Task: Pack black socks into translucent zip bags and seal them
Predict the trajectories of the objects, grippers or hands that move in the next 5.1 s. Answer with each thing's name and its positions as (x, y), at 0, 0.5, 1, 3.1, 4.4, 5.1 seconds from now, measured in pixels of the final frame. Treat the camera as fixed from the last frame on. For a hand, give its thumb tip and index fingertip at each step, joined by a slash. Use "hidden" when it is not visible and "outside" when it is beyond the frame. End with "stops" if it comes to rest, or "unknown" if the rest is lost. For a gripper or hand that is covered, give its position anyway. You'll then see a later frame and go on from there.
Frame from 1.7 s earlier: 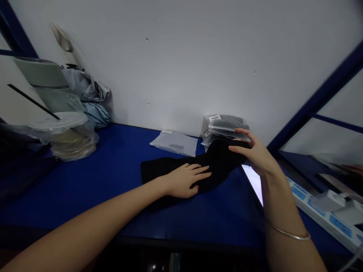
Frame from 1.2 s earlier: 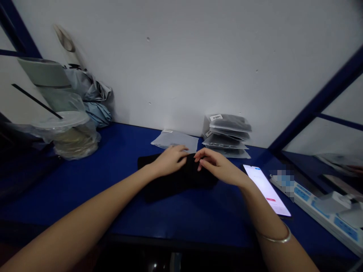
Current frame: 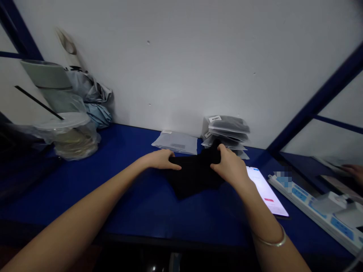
black socks: (194, 174) (184, 172) (176, 175) (169, 159) (176, 148) (185, 143)
translucent zip bag: (176, 142) (176, 142) (176, 142) (186, 137) (176, 134) (180, 136)
left hand: (182, 168)/(175, 163) (184, 152)/(184, 155) unknown
right hand: (212, 163)/(215, 152) (195, 171)/(190, 163) (191, 178)/(173, 161) (176, 165)/(166, 158) (185, 158)/(183, 138) (188, 154)/(194, 135)

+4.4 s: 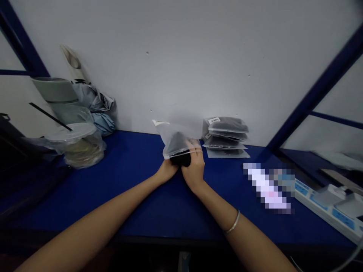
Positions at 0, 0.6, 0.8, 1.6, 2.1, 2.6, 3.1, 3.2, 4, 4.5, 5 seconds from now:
black socks: (179, 150) (187, 145) (182, 150) (187, 152) (185, 153) (180, 152) (178, 154) (181, 154) (179, 145) (180, 149) (173, 149)
translucent zip bag: (179, 138) (183, 140) (178, 146) (189, 147) (187, 147) (181, 148) (182, 148) (182, 149) (177, 148) (174, 148) (171, 149)
left hand: (180, 161)/(185, 152) (188, 164)/(193, 165) (188, 170)/(194, 166) (183, 161)/(180, 174) (176, 155)/(174, 148) (176, 157)/(185, 157) (173, 151)/(178, 148) (173, 154)/(181, 150) (158, 136)/(157, 143) (183, 158)/(184, 149) (180, 156)/(180, 159)
right hand: (188, 160)/(185, 141) (191, 156)/(196, 137) (189, 159)/(192, 139) (192, 157)/(186, 143) (190, 158)/(187, 143) (186, 159)/(181, 146) (182, 156)/(177, 146) (179, 156)/(173, 149) (195, 146)/(192, 144) (186, 155)/(181, 153) (186, 157)/(181, 155)

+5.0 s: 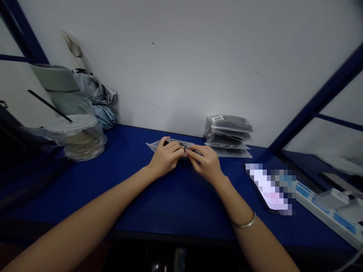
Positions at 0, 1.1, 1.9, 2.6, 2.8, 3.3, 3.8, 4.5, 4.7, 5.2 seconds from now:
black socks: (177, 146) (174, 147) (171, 147) (176, 147) (180, 146) (183, 140) (184, 134) stops
translucent zip bag: (175, 146) (173, 146) (170, 146) (174, 146) (180, 145) (183, 140) (184, 134) stops
left hand: (183, 153)/(183, 156) (185, 156)/(186, 155) (186, 157)/(185, 156) (185, 154)/(186, 148) (180, 150)/(182, 143) (175, 146)/(178, 143) (178, 143)/(181, 135) (180, 145)/(183, 138) (179, 144)/(182, 141) (177, 142)/(181, 140)
right hand: (190, 154)/(185, 152) (192, 156)/(187, 155) (191, 155)/(189, 156) (202, 150)/(199, 149) (204, 148)/(201, 148) (202, 151)/(199, 148) (202, 150)/(198, 146) (204, 150)/(200, 149) stops

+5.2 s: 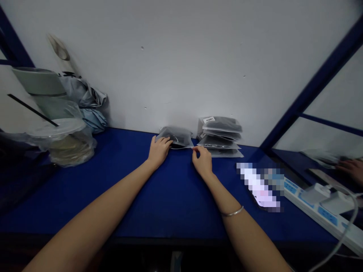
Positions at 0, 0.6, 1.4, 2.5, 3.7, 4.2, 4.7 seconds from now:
black socks: (175, 138) (176, 138) (172, 150) (186, 149) (182, 155) (175, 137) (145, 114)
translucent zip bag: (175, 138) (176, 138) (170, 148) (187, 149) (183, 153) (182, 157) (190, 127)
left hand: (169, 144)/(173, 143) (164, 141)/(166, 139) (174, 141)/(177, 138) (170, 137)/(170, 136) (174, 156)/(185, 149) (171, 141)/(167, 135) (146, 121)/(150, 120)
right hand: (195, 151)/(191, 151) (195, 152)/(191, 151) (185, 152)/(180, 151) (213, 142)/(210, 144) (199, 150)/(194, 149) (203, 145)/(199, 146) (205, 143)/(203, 142)

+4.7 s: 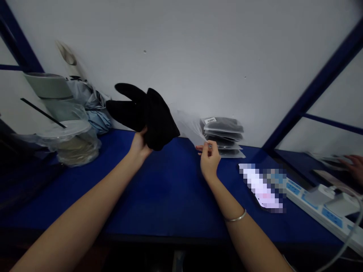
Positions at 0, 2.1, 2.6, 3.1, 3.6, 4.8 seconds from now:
black socks: (147, 116) (188, 147) (186, 155) (175, 159) (186, 158) (186, 168)
translucent zip bag: (190, 128) (173, 138) stops
right hand: (205, 143)/(204, 143) (195, 146)/(191, 144) (204, 141)/(202, 140) (188, 150)/(183, 145) (191, 152)/(191, 143) (223, 145)/(223, 145)

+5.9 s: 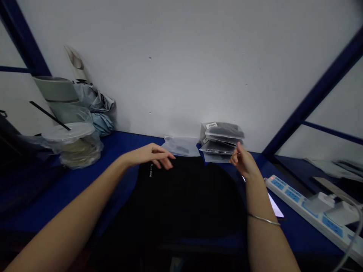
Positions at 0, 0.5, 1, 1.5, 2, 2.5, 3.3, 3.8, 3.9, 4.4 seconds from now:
translucent zip bag packed with dark fabric: (223, 130) (223, 130) (225, 128) (202, 159) (204, 162) (187, 155) (188, 160) stops
left hand: (170, 157)/(175, 161) (191, 185)/(196, 170) (189, 168)/(189, 149) (177, 159)/(181, 157) (175, 160)/(182, 159) (160, 146)/(166, 146) (166, 152)/(169, 153) (166, 151)/(170, 153) (166, 152)/(170, 153) (171, 157)/(175, 157)
right hand: (239, 142)/(235, 154) (223, 137)/(220, 144) (212, 129)/(209, 133) (187, 159)/(186, 156) (182, 161)/(179, 157) (215, 150)/(214, 146) (191, 158)/(192, 161) (190, 159)/(191, 164) (192, 157)/(192, 162) (187, 165)/(186, 159)

